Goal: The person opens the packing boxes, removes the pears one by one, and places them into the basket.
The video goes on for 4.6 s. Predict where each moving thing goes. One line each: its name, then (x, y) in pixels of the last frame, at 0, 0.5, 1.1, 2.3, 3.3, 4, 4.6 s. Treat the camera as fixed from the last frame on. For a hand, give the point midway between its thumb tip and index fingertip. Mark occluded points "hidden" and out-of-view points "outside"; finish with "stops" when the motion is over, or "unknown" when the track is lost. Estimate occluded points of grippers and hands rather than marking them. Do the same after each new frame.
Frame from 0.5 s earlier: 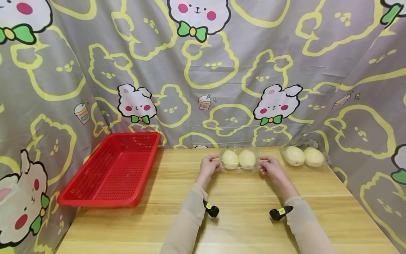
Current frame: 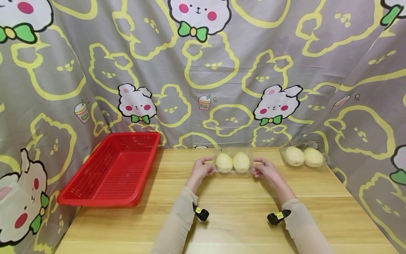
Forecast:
clear plastic clamshell box of pears: (233, 162) (226, 165) (219, 169) stops
left hand: (213, 164) (206, 168) (199, 172) (195, 174) stops
right hand: (255, 164) (249, 167) (242, 171) (239, 172) (232, 164) (209, 174) (208, 176)

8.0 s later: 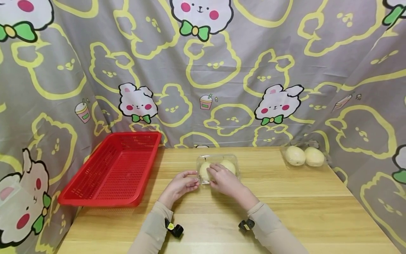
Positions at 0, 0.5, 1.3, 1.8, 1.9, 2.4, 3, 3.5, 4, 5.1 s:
left hand: (198, 178) (197, 177) (195, 173) (206, 169) (210, 168) (226, 172) (232, 177) stops
right hand: (209, 176) (209, 177) (223, 174) (235, 169) (237, 169) (243, 167) (242, 173) (240, 176) stops

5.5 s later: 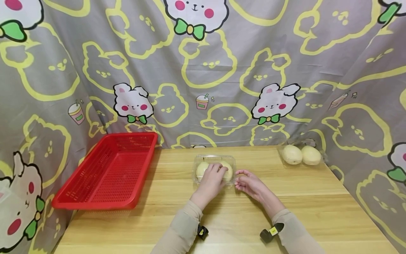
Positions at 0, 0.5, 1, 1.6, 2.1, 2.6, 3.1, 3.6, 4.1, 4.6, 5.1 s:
left hand: (227, 176) (227, 177) (228, 177) (228, 177) (229, 170) (228, 171) (228, 173) (226, 173) (221, 171) (215, 167) (211, 164)

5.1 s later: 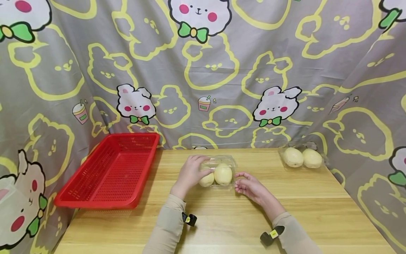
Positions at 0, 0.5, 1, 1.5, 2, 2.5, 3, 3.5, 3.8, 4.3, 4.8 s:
left hand: (212, 165) (208, 162) (205, 159) (202, 157) (199, 153) (193, 149) (191, 148) stops

